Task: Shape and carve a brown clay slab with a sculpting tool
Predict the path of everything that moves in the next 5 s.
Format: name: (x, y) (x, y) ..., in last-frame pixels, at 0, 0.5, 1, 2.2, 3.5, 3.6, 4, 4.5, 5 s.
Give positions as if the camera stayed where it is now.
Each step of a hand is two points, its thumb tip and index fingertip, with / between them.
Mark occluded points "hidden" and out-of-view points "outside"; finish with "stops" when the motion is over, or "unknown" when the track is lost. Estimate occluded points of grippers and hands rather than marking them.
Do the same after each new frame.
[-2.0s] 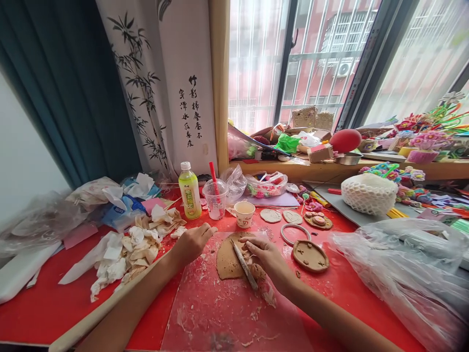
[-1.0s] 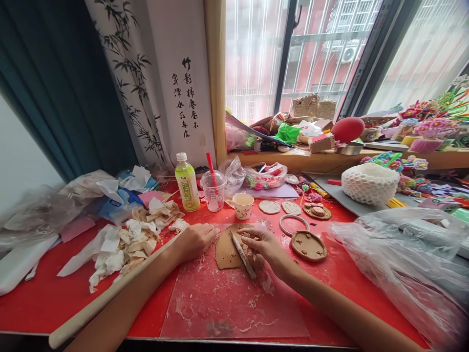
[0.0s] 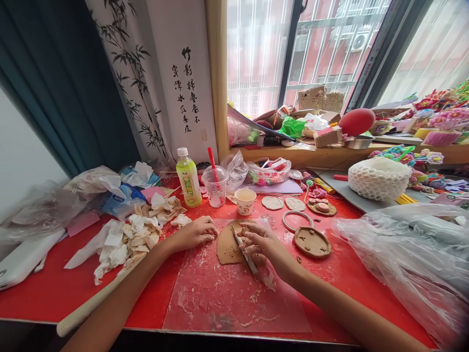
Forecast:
left hand: (215, 236)/(217, 237) (213, 227)/(212, 229) (208, 216)/(208, 220) (210, 218)/(212, 214) (207, 217)/(210, 214) (205, 218)/(209, 213) (207, 212)/(208, 214) (207, 220)/(208, 222) (206, 218)/(208, 220)

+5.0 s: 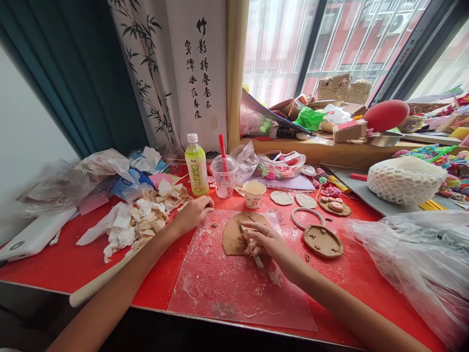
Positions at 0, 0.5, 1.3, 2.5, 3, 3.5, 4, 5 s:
thick grey sculpting tool: (251, 244) (251, 245) (250, 245) (251, 245) (250, 245) (250, 245) (250, 245) (233, 246)
left hand: (213, 208)/(214, 210) (213, 210)/(220, 212) (208, 210)/(213, 214) (216, 228)/(217, 226) (214, 214)/(216, 217) (212, 209)/(216, 212) (219, 217)/(222, 217) (226, 231)/(231, 237)
right hand: (246, 232)/(242, 224) (246, 232)/(241, 225) (246, 232)/(241, 225) (245, 235)/(240, 229) (248, 230)/(244, 224) (266, 213)/(262, 210) (258, 221)/(253, 216) (253, 224)/(255, 203)

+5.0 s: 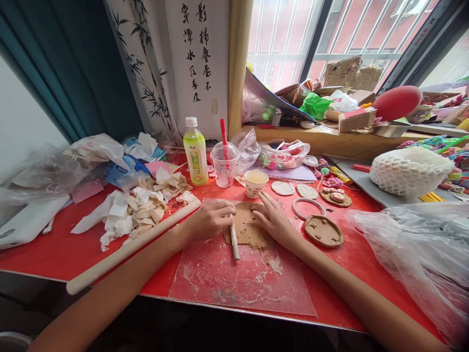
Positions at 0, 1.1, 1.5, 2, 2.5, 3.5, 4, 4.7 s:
thick grey sculpting tool: (234, 236) (236, 237) (223, 238) (214, 239) stops
wooden rolling pin: (136, 244) (136, 244) (136, 244) (136, 244) (136, 244) (136, 244) (136, 244) (150, 231)
left hand: (227, 220)/(232, 226) (227, 219)/(238, 218) (225, 214)/(225, 217) (222, 213)/(225, 214) (239, 235)/(247, 227) (228, 219)/(232, 214) (208, 202)/(218, 200) (157, 230)/(163, 208)
right hand: (254, 213)/(256, 192) (250, 215)/(254, 193) (240, 248)/(234, 220) (256, 227)/(260, 208) (258, 235)/(254, 218) (263, 223)/(261, 205) (264, 216)/(265, 198) (272, 199)/(271, 182)

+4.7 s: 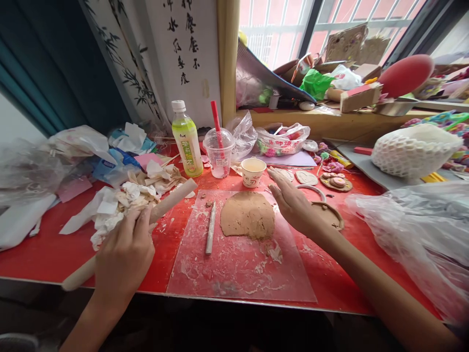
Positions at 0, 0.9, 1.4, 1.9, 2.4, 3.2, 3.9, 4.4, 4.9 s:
thick grey sculpting tool: (210, 228) (204, 226) (191, 215) stops
wooden rolling pin: (133, 231) (287, 214) (262, 234) (261, 225) (264, 216) (267, 230) (180, 204) (168, 210) (171, 213)
left hand: (149, 226)/(154, 203) (197, 234)/(210, 226) (217, 231)/(224, 209) (239, 227)/(239, 204) (240, 204)/(238, 190) (236, 232)/(239, 209) (150, 225)/(161, 202) (141, 237)/(149, 210) unknown
right hand: (271, 188)/(269, 170) (325, 239)/(318, 220) (309, 247)/(295, 232) (276, 229)/(279, 197) (261, 204)/(265, 179) (240, 236)/(249, 202) (334, 234)/(328, 219) (326, 230)/(322, 224) (324, 229)/(322, 225)

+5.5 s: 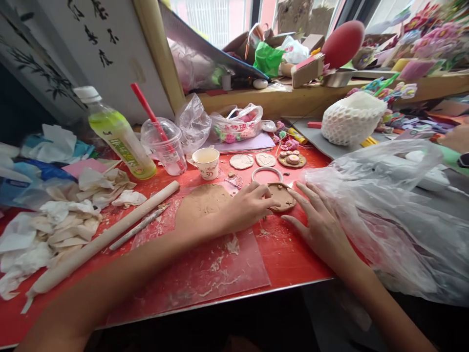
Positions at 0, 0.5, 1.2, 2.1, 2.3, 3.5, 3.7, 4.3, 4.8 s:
left hand: (272, 208)/(278, 208) (277, 208)/(276, 206) (272, 208)/(274, 204) (279, 211)/(280, 206) (281, 210)/(279, 205) (263, 201)/(274, 202) (260, 196)/(274, 200) (269, 200)/(275, 204) (271, 201)/(274, 205)

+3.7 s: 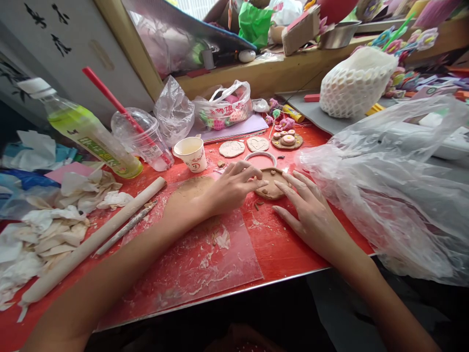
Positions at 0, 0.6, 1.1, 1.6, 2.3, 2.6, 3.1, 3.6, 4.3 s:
left hand: (250, 185)/(266, 188) (260, 189)/(267, 192) (261, 189)/(266, 193) (269, 186)/(267, 191) (270, 188)/(267, 193) (259, 182)/(268, 185) (273, 181)/(270, 182) (266, 186)/(264, 186) (265, 184)/(264, 188)

